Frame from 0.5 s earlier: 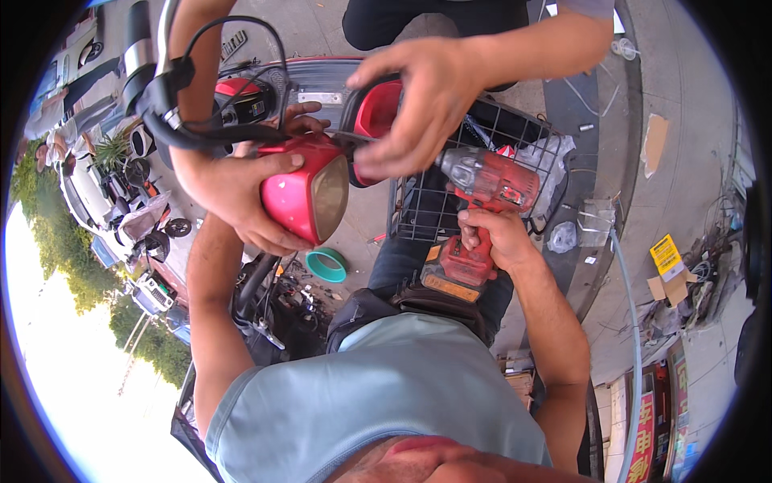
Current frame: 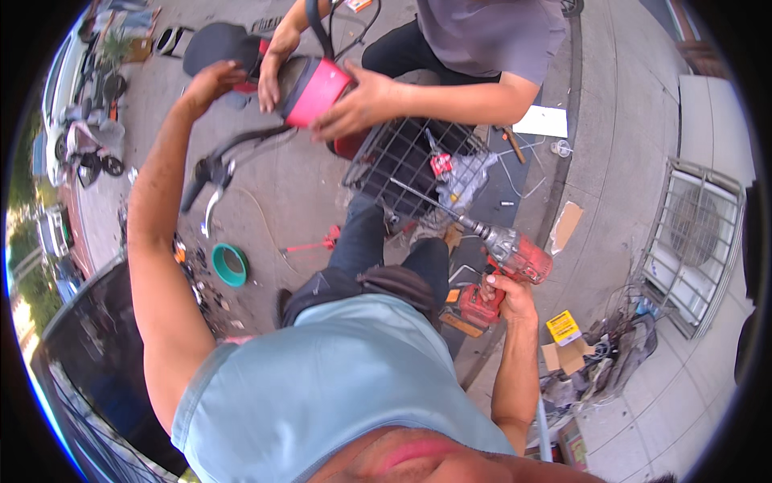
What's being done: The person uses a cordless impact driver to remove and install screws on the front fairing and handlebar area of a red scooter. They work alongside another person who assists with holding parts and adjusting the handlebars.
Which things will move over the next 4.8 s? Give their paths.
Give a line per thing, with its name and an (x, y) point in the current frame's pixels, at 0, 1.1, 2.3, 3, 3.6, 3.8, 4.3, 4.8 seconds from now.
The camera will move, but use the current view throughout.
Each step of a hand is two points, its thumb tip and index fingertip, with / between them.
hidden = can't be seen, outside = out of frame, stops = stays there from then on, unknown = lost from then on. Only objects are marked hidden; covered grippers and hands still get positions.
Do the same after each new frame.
red cordless impact driver: (509, 261) (122, 257) (127, 226) (129, 197) (134, 169) (150, 145) (211, 150) (273, 152)
left hand: (230, 67)/(241, 66) (90, 281)/(101, 233) (95, 221)/(114, 200) (98, 206)/(110, 189) (110, 178)/(119, 165) (140, 161)/(139, 135) (180, 164)/(184, 156) (176, 240)/(176, 243)
right hand: (488, 278)/(488, 266) (140, 172)/(133, 154) (399, 58)/(400, 56) (421, 82)/(418, 80) (236, 74)/(246, 73) (125, 153)/(133, 117) (212, 157)/(209, 141) (270, 165)/(273, 150)

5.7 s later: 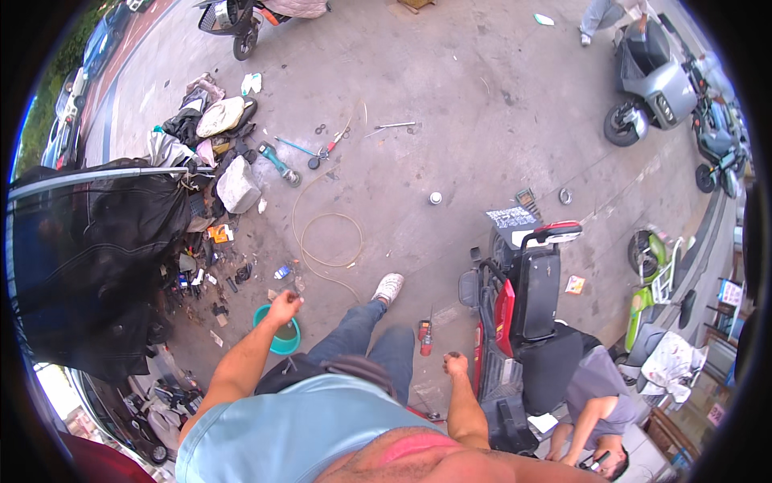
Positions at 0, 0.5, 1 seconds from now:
left hand: (302, 300)/(296, 298) (273, 196)/(269, 197) (289, 105)/(286, 112)
right hand: (444, 357)/(446, 356) (467, 255)/(470, 255) outside

